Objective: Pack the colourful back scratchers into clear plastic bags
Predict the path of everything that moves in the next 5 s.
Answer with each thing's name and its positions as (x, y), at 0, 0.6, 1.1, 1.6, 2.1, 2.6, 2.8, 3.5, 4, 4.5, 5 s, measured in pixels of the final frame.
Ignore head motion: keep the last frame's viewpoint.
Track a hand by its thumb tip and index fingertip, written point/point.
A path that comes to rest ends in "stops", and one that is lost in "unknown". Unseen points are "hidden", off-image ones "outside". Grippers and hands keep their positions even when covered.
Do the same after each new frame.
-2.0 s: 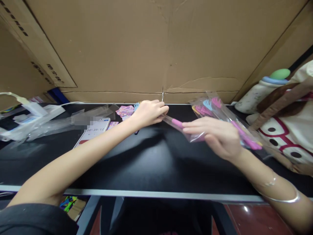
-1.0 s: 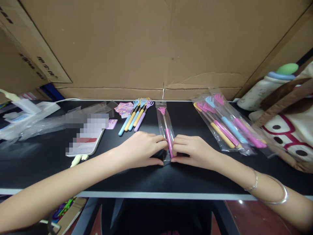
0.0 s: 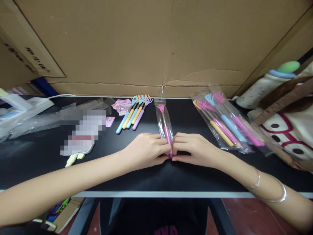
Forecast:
pink back scratcher in clear bag: (166, 129) (166, 129) (166, 129) (166, 129) (165, 128) (167, 128) (169, 127) (169, 126) (168, 124) (166, 124) (165, 122)
left hand: (165, 154)/(165, 153) (167, 154)/(167, 154) (167, 152)/(166, 153) (171, 152)/(165, 152) (171, 155)/(164, 153) (170, 153)/(163, 151) (170, 152)/(163, 150) (166, 149)/(162, 150) (164, 143)/(160, 145) (163, 139)/(159, 141) (164, 140)/(160, 141)
right hand: (172, 157)/(175, 157) (173, 156)/(174, 158) (172, 157)/(172, 158) (174, 150)/(173, 154) (172, 150)/(170, 152) (173, 149)/(171, 151) (173, 148)/(172, 151) (172, 148)/(172, 149) (171, 147)/(169, 145) (169, 153)/(175, 145) (172, 146)/(176, 147)

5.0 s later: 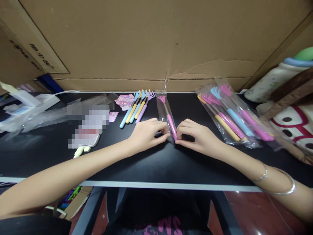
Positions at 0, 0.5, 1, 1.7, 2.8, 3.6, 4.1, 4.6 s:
pink back scratcher in clear bag: (168, 117) (167, 115) (167, 113) (166, 113) (167, 113) (167, 113) (169, 114) (179, 115)
left hand: (168, 134)/(163, 135) (168, 130)/(163, 133) (169, 129)/(164, 130) (166, 130)/(167, 130) (166, 135)/(166, 131) (167, 131)/(166, 131) (165, 134)/(170, 130) (152, 125)/(158, 123)
right hand: (176, 141)/(180, 142) (175, 135)/(180, 137) (174, 131)/(181, 133) (174, 132)/(175, 132) (177, 133)/(173, 134) (166, 109)/(166, 109) (160, 109)/(161, 103) (173, 110)/(170, 106)

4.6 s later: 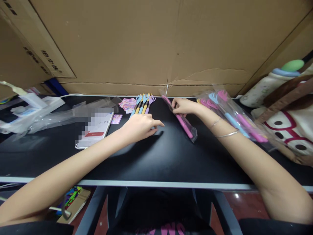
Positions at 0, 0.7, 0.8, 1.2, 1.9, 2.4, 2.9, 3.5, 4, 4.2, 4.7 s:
pink back scratcher in clear bag: (180, 118) (191, 119) (191, 120) (190, 121) (176, 129) (170, 129) (170, 129) (171, 129) (169, 130) (169, 128) (168, 126)
left hand: (155, 127)/(160, 125) (155, 130)/(157, 129) (155, 130)/(157, 129) (154, 130)/(157, 131) (154, 130)/(156, 132) (157, 130)/(164, 127) (157, 131)/(165, 130) (158, 131)/(167, 129) (157, 131)/(163, 128) (158, 132)/(162, 126) (158, 133)/(163, 124)
right hand: (174, 113)/(171, 110) (183, 112)/(185, 111) (182, 115)/(185, 112) (180, 117)/(183, 115) (174, 117)/(173, 111) (173, 120)/(173, 116) (172, 121)/(172, 118) (173, 121)/(174, 117) (173, 122)/(177, 123) (173, 121)/(176, 123) (174, 119)/(175, 119)

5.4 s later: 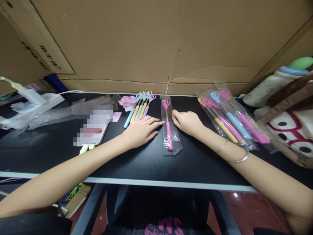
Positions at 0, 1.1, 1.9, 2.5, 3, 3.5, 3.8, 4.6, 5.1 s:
pink back scratcher in clear bag: (169, 125) (166, 124) (183, 118) (252, 104) (241, 112) (239, 117) (238, 116) stops
right hand: (173, 117)/(174, 117) (164, 126)/(164, 121) (183, 121)/(183, 114) (258, 109)/(249, 98) (244, 114)/(238, 107) (237, 120)/(237, 113) (238, 119)/(237, 114) (194, 119)/(193, 119) (175, 129)/(173, 125)

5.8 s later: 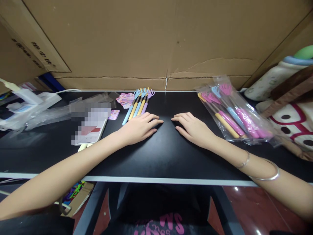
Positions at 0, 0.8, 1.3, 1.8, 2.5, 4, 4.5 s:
empty clear plastic bag: hidden hidden hidden (89, 103) (96, 70) (182, 106) (182, 104)
left hand: (156, 129)/(161, 122) (106, 86)/(106, 85) (90, 103)/(79, 101) (87, 102)/(81, 99) (92, 62)/(80, 63) (152, 120)/(147, 123) (149, 121)/(146, 124)
right hand: (176, 126)/(171, 122) (177, 127)/(171, 122) (177, 127)/(172, 121) (177, 127)/(172, 121) (178, 127)/(172, 122) (197, 103)/(192, 108) (209, 92)/(202, 97)

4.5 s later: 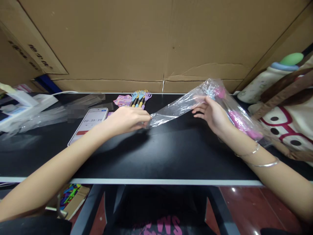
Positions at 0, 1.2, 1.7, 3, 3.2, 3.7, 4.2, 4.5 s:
empty clear plastic bag: (178, 106) (178, 98) (173, 109) (171, 118) (172, 121) (170, 121) (171, 119) (173, 119)
left hand: (146, 123)/(143, 126) (143, 108)/(146, 88) (140, 104)/(144, 109) (147, 124)/(151, 108) (149, 127)/(154, 109) (150, 126)/(154, 111) (151, 126)/(155, 111) (152, 127)/(154, 111)
right hand: (203, 95)/(197, 99) (194, 106)/(201, 105) (192, 106)/(194, 104) (183, 115)/(182, 111) (181, 119)/(179, 113) (180, 120)/(181, 114) (183, 114)/(184, 113) (183, 115)/(184, 114)

